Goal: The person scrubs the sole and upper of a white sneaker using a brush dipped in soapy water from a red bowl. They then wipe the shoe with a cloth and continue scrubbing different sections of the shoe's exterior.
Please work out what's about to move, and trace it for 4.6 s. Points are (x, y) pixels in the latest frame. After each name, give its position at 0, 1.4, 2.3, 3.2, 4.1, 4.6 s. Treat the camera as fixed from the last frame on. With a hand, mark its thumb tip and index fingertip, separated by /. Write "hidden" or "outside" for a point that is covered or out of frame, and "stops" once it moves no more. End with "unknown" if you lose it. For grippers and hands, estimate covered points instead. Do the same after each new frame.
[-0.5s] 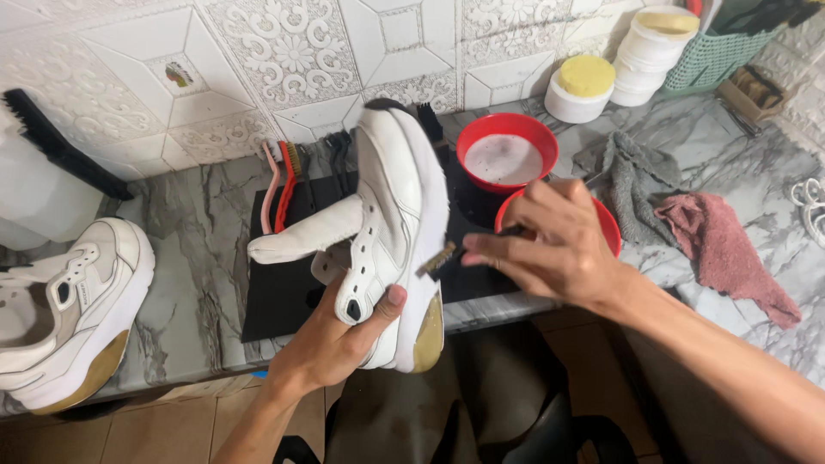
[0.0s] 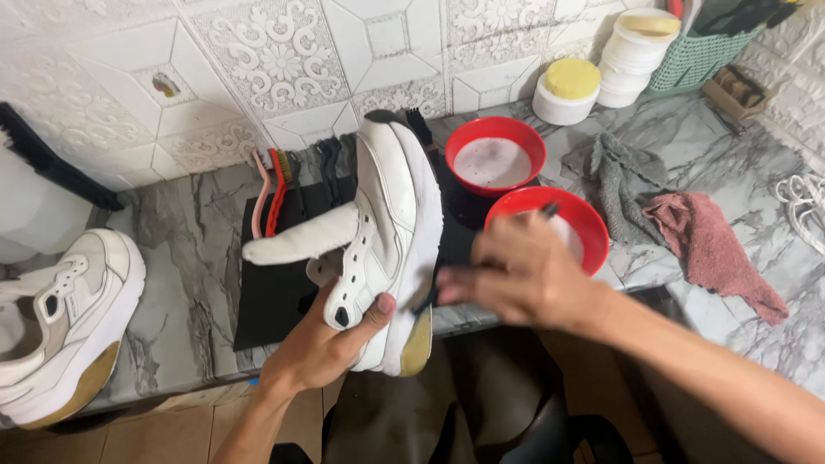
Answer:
white sneaker with tongue pulled out: (389, 245) (389, 204) (404, 209) (414, 204) (403, 203) (398, 198)
small black-handled scrub brush: (487, 255) (495, 242) (476, 301) (497, 267) (502, 267) (505, 246)
left hand: (393, 301)/(379, 320) (403, 248)/(407, 226) (409, 250)/(401, 216) (433, 248)/(408, 216) (421, 240)/(394, 200) (415, 249)/(389, 205)
right hand: (446, 310)/(443, 283) (476, 262)/(464, 257) (445, 345)/(439, 344) (474, 313)/(459, 297) (480, 313)/(456, 296) (471, 271)/(476, 270)

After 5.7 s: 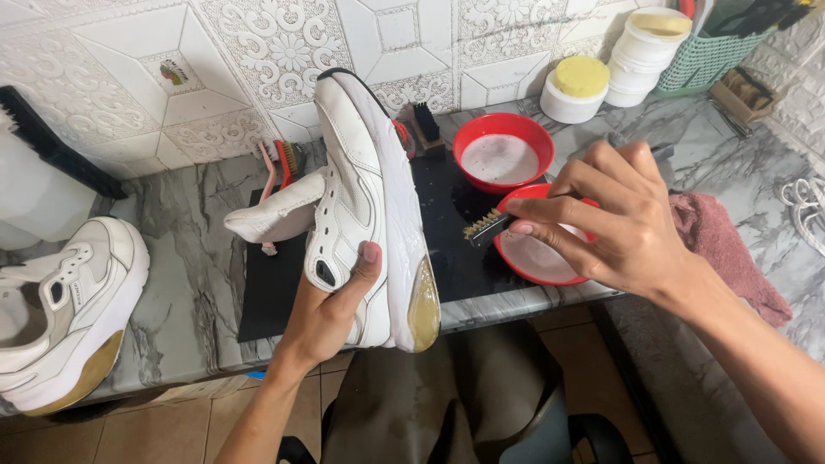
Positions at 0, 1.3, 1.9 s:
small black-handled scrub brush: (565, 196) (509, 314) (509, 312)
left hand: (376, 251)/(361, 190) (378, 280)/(361, 220) (417, 295)/(402, 239)
right hand: (524, 222)/(511, 207) (453, 320)/(444, 286) (464, 297)/(459, 296)

